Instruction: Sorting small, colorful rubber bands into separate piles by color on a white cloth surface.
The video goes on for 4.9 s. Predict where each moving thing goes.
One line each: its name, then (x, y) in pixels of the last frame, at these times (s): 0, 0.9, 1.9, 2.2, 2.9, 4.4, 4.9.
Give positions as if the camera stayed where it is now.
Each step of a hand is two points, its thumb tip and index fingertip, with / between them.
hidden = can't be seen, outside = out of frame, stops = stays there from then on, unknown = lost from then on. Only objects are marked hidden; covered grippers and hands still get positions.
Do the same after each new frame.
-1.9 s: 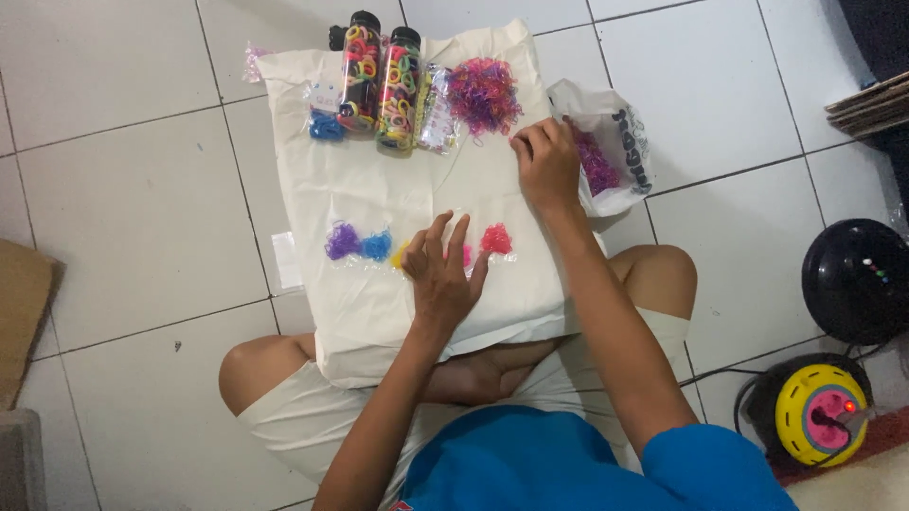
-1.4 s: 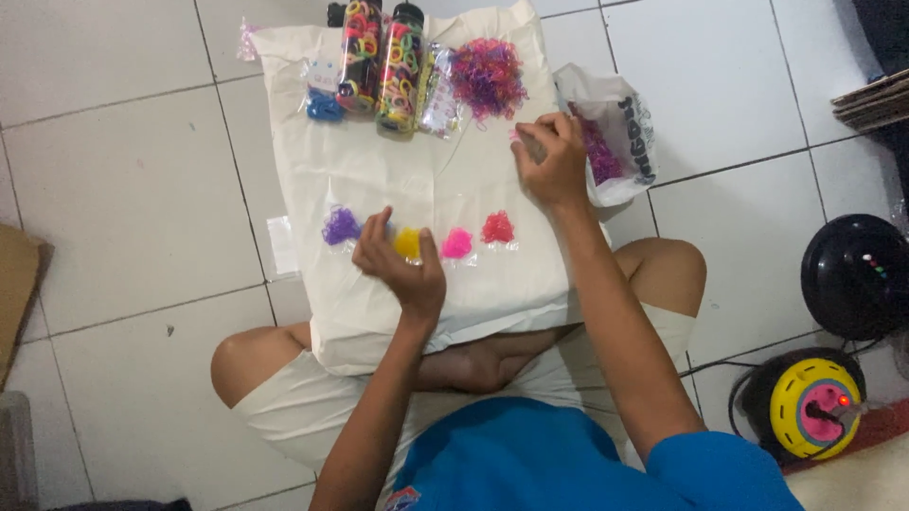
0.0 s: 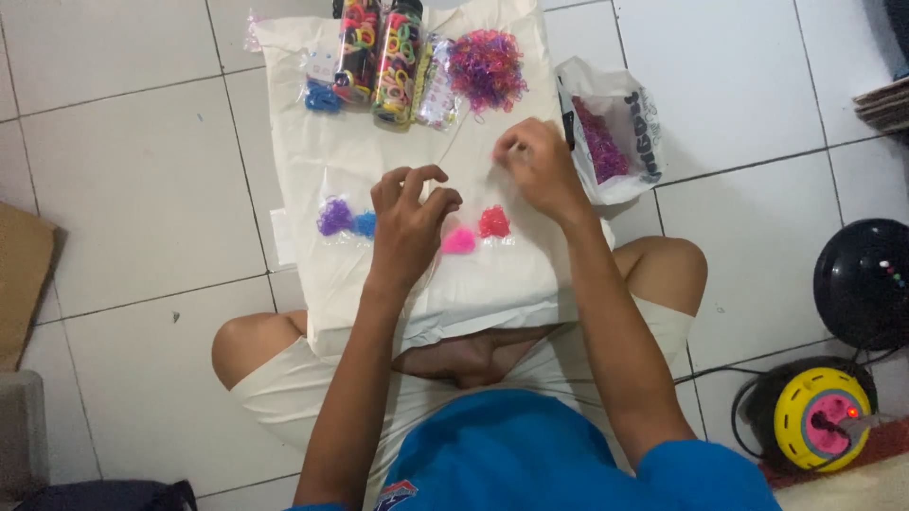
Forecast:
clear bag of pink rubber bands: (457, 240) (454, 247) (447, 248) (448, 245) (445, 245) (436, 237) (435, 230)
clear bag of red rubber bands: (494, 223) (494, 223) (494, 223) (494, 223) (494, 223) (481, 227) (471, 238)
left hand: (458, 196)/(457, 202) (465, 209)/(460, 214) (468, 255)/(456, 220) (471, 251)/(455, 213) (469, 250)/(450, 211) (458, 241)/(429, 198) (460, 241)/(437, 201)
right hand: (492, 154)/(500, 156) (488, 236)/(477, 234) (516, 111)/(539, 69) (518, 108)/(518, 99) (506, 120)/(500, 112) (485, 232)/(501, 178) (509, 149)/(515, 135)

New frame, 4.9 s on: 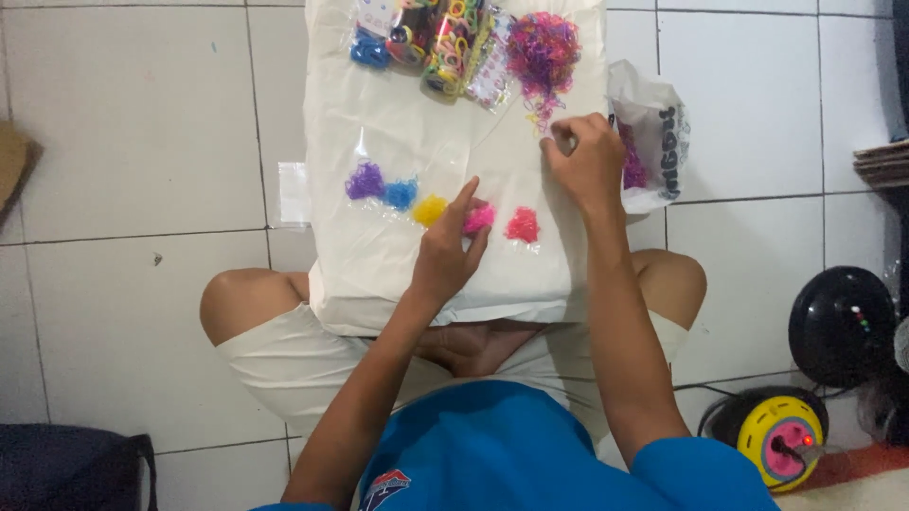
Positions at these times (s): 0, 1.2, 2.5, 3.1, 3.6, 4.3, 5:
clear bag of purple rubber bands: (365, 180) (365, 180) (447, 200) (447, 212) (452, 220) (455, 212) (425, 191)
left hand: (488, 225)/(476, 180) (439, 202)/(410, 175) (457, 217)/(436, 183) (462, 227)/(444, 190) (465, 254)/(451, 188) (453, 221)/(439, 190) (428, 201)/(404, 177)
right hand: (546, 142)/(554, 128) (556, 132)/(554, 136) (491, 174)/(496, 171) (486, 191)/(474, 199) (470, 207)/(488, 209) (462, 201)/(466, 132) (492, 148)/(497, 126)

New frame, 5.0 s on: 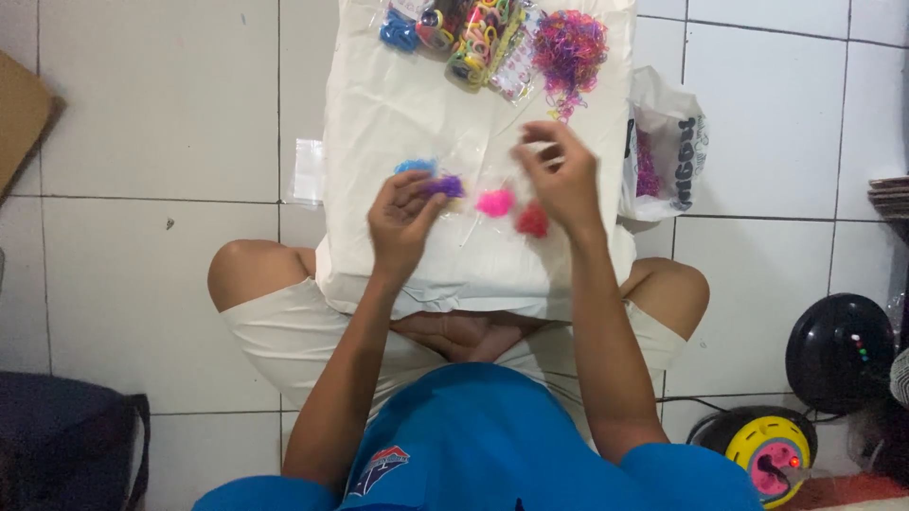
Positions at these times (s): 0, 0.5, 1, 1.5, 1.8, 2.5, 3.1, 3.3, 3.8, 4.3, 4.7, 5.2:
clear bag of purple rubber bands: (445, 186) (383, 169) (374, 165) (364, 156) (364, 156) (364, 156) (364, 156) (364, 156) (364, 156) (364, 156) (381, 158) (472, 199)
left hand: (446, 196)/(425, 170) (386, 173)/(361, 148) (375, 167)/(350, 143) (504, 213)/(483, 174) (506, 198)/(495, 178) (511, 207)/(503, 182) (511, 209)/(505, 199) (506, 191)/(487, 169) (436, 171)/(417, 152) (361, 149)/(322, 142) (387, 156)/(370, 142) (479, 206)/(467, 177)
right hand: (514, 150)/(521, 128) (568, 126)/(567, 123) (569, 134)/(568, 139) (570, 140)/(570, 142) (558, 157)/(557, 157) (557, 188)/(541, 191) (525, 200)/(522, 186) (564, 131)/(567, 122) (560, 125)/(561, 124) (561, 126)/(561, 125) (566, 124)/(565, 124) (531, 175)/(534, 170)

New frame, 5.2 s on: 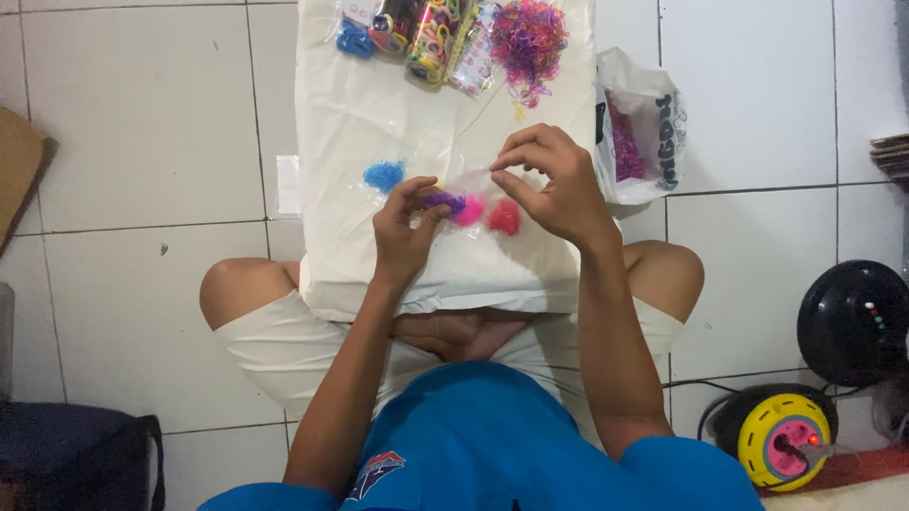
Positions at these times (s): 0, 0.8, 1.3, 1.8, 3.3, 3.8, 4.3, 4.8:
clear bag of purple rubber bands: (443, 202) (456, 211) (459, 215) (346, 173) stops
clear bag of yellow rubber bands: (431, 192) (431, 192) (431, 192) (431, 192) (403, 188) (440, 208) stops
small yellow rubber band: (518, 112) (518, 112) (518, 112) (518, 112) (517, 129) (514, 129) stops
left hand: (451, 208)/(436, 180) (465, 222)/(452, 186) (466, 227)/(455, 190) (354, 172)/(327, 144) (423, 186)/(393, 173) (454, 211)/(433, 187) stops
right hand: (493, 173)/(494, 167) (502, 216)/(470, 206) (482, 219)/(465, 205) (540, 126)/(527, 97) (525, 124)/(524, 128) (492, 177)/(490, 176) (481, 183)/(480, 181) (480, 188)/(473, 181)

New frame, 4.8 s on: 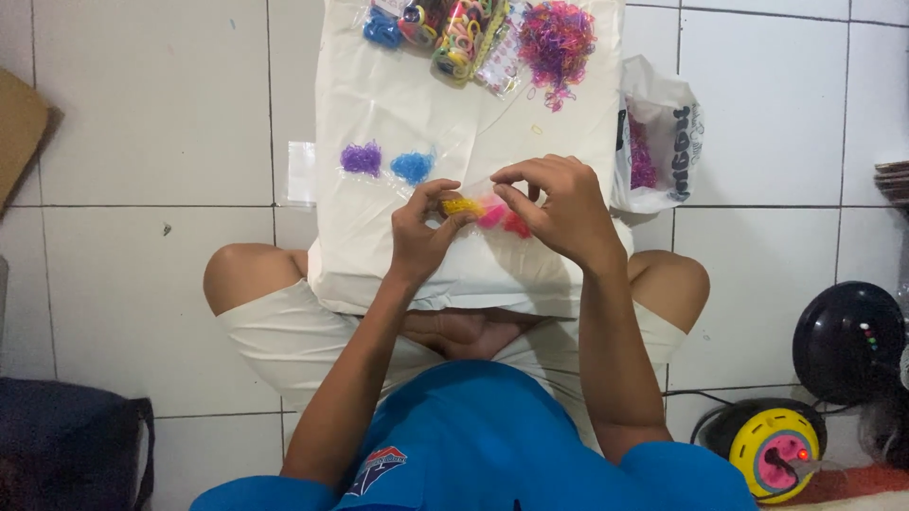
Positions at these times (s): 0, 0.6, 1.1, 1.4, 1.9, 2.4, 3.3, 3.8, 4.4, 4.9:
clear bag of yellow rubber bands: (460, 207) (468, 209) (457, 207) (420, 206) (464, 214) (464, 213) (465, 190) stops
clear bag of red rubber bands: (517, 223) (517, 223) (517, 223) (517, 223) (517, 223) (517, 223) (521, 214) (540, 202) stops
left hand: (473, 215)/(456, 186) (478, 224)/(462, 187) (473, 217)/(461, 185) (433, 207)/(415, 180) (475, 219)/(464, 191) (473, 219)/(464, 189) (475, 190)/(457, 154) (472, 188)/(471, 161) (466, 194)/(466, 167) (464, 192)/(463, 166)
right hand: (501, 187)/(495, 179) (511, 216)/(492, 205) (519, 159)/(512, 139) (543, 138)/(543, 119) (515, 156)/(515, 156) (517, 164)/(511, 167) (487, 217)/(495, 183) (555, 149)/(561, 130) (560, 110)/(568, 104) (552, 127)/(548, 119)

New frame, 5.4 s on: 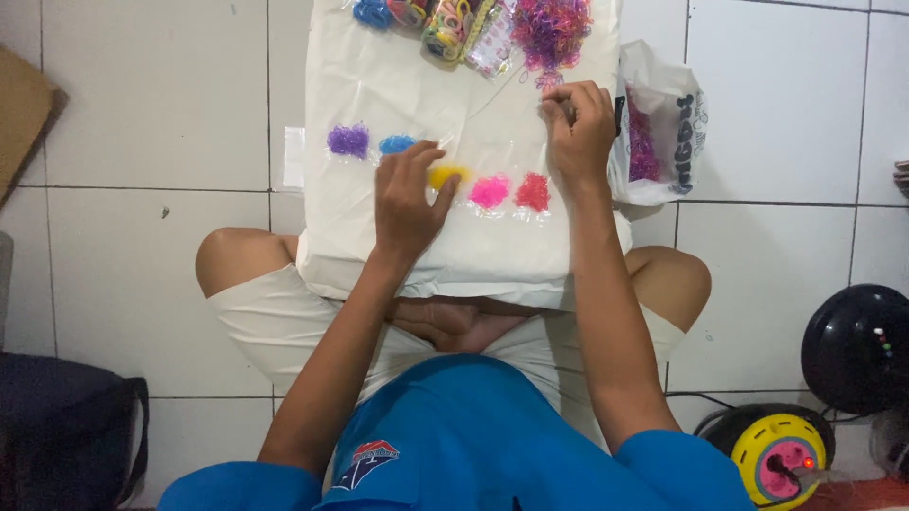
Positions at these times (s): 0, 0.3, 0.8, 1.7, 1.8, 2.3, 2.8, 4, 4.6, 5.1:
clear bag of blue rubber bands: (396, 145) (396, 145) (398, 142) (443, 178) (444, 177) (445, 181) (386, 162) (396, 162) stops
left hand: (453, 178)/(441, 153) (401, 149)/(378, 120) (408, 146)/(390, 135) (460, 185)/(442, 153) (458, 185)/(442, 152) (459, 191)/(444, 155) (413, 157)/(391, 130) stops
right hand: (547, 106)/(546, 102) (546, 103)/(546, 99) (545, 96)/(542, 101) (478, 159)/(479, 157) (480, 153)/(473, 157) (484, 192)/(471, 176) (592, 120)/(591, 87) (572, 96)/(572, 98) (569, 100)/(570, 100) (557, 102)/(561, 103)

